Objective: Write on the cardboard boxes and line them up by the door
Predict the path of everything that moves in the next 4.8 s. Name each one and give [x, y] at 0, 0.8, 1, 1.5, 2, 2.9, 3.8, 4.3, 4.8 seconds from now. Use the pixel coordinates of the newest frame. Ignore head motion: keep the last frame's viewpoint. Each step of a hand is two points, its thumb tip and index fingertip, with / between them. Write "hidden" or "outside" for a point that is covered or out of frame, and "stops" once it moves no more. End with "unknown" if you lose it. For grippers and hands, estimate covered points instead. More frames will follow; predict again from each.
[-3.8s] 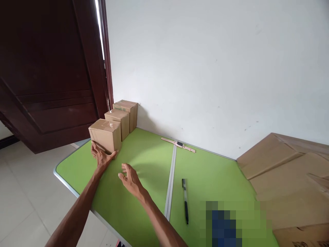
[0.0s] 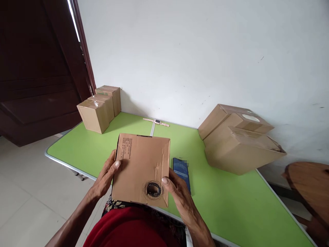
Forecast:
flat cardboard box with round hole: [142, 169] [133, 178] [146, 188] [139, 206] [140, 208] [139, 207] [141, 206] [139, 202] [139, 202]
black and clear pen: [159, 154] [159, 154] [159, 154] [159, 154] [159, 154] [155, 179] [168, 153] [162, 148] [157, 153]
left hand: [118, 159]/[121, 149] [119, 166]/[117, 163] [117, 177]/[121, 178] [134, 173]/[129, 164] [133, 175]/[129, 167] [134, 189]/[129, 162] [133, 189]/[129, 163] [133, 185]/[128, 161] [133, 184]/[128, 161]
right hand: [162, 175]/[154, 163] [160, 174]/[154, 160] [164, 173]/[157, 165] [144, 175]/[149, 163] [154, 158]/[157, 162] [141, 176]/[140, 174] [158, 152]/[155, 155] [157, 155]/[159, 154] [170, 178]/[185, 176]

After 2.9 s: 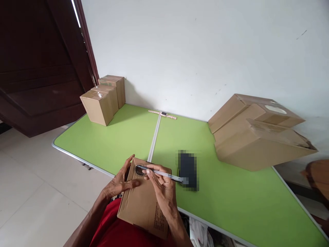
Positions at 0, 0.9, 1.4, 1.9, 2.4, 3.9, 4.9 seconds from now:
flat cardboard box with round hole: [144, 199] [145, 197] [141, 194] [142, 192] [144, 193] [146, 196] [149, 194]
black and clear pen: [162, 174] [177, 147] [168, 142] [164, 145] stops
smartphone: [188, 170] [188, 170] [188, 170] [188, 170] [201, 184] [175, 176] [189, 162]
right hand: [147, 170]/[146, 167] [165, 145]/[162, 148] [162, 148]/[165, 147] [176, 171]/[192, 170] [196, 183]/[192, 180] [189, 172]/[166, 170] [197, 159]/[194, 160]

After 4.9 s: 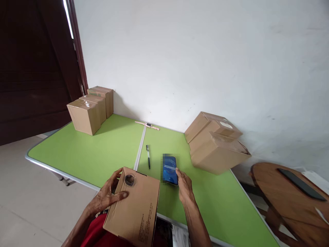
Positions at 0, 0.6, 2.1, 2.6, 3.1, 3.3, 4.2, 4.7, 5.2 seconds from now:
flat cardboard box with round hole: [134, 206] [121, 195] [76, 124] stops
cardboard box with torn corner: [219, 153] [219, 153] [219, 153] [219, 153] [226, 161] [225, 179] [182, 186] [171, 176] [179, 162]
left hand: [126, 191]/[124, 168] [101, 170]/[109, 167] [73, 119]/[57, 120] [202, 153]/[197, 145] [215, 147]/[215, 148] [211, 160]/[202, 155] [177, 142]/[179, 134] unknown
right hand: [176, 166]/[173, 167] [142, 184]/[138, 174] [109, 156]/[106, 160] [241, 169]/[236, 165] [240, 170]/[236, 168] [248, 194]/[241, 188] [208, 176]/[193, 171] [193, 190]/[183, 175] [185, 186]/[189, 182]

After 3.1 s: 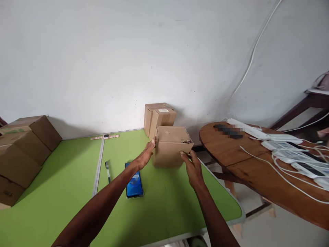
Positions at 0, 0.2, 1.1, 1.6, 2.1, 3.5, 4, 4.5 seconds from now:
cardboard box with torn corner: [171, 147] [174, 167] [122, 215] [117, 202] [121, 180] outside outside outside
left hand: [155, 141]/[160, 139] [153, 158]/[152, 151] [78, 176]/[103, 151] unknown
right hand: [181, 152]/[181, 149] [191, 174]/[188, 168] [141, 187]/[135, 183] [129, 217]/[131, 191] [126, 213]/[134, 200] unknown

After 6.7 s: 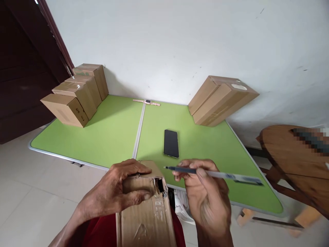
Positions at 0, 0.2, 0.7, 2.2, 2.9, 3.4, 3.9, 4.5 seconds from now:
cardboard box with torn corner: [145, 209] [147, 213] [147, 213] [142, 204] [142, 204] [144, 218] [128, 221] [144, 218]
black and clear pen: [213, 174] [237, 216] [224, 209] [156, 146] stops
smartphone: [171, 143] [171, 143] [171, 143] [171, 143] [181, 168] [178, 187] [171, 224] [208, 177]
left hand: [152, 194]/[155, 176] [150, 193]/[154, 175] [152, 190]/[156, 174] [147, 189]/[148, 177] [148, 191]/[148, 176] [147, 188]/[150, 178] [137, 186]/[140, 190] [142, 186]/[147, 179]
right hand: [198, 167]/[192, 168] [198, 194]/[192, 190] [186, 191]/[178, 190] [162, 148]/[176, 147] [177, 167]/[174, 166] unknown

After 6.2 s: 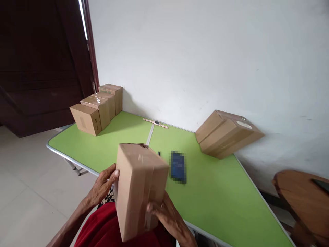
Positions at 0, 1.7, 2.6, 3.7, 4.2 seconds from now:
cardboard box with torn corner: [140, 189] [76, 125] [99, 134] stops
narrow taped cardboard box with white label: [231, 137] [231, 137] [231, 137] [216, 154] hidden
left hand: [119, 172]/[125, 167] [89, 136]/[67, 135] [201, 148]/[192, 132] [196, 154]/[201, 136] [158, 174]/[187, 144]

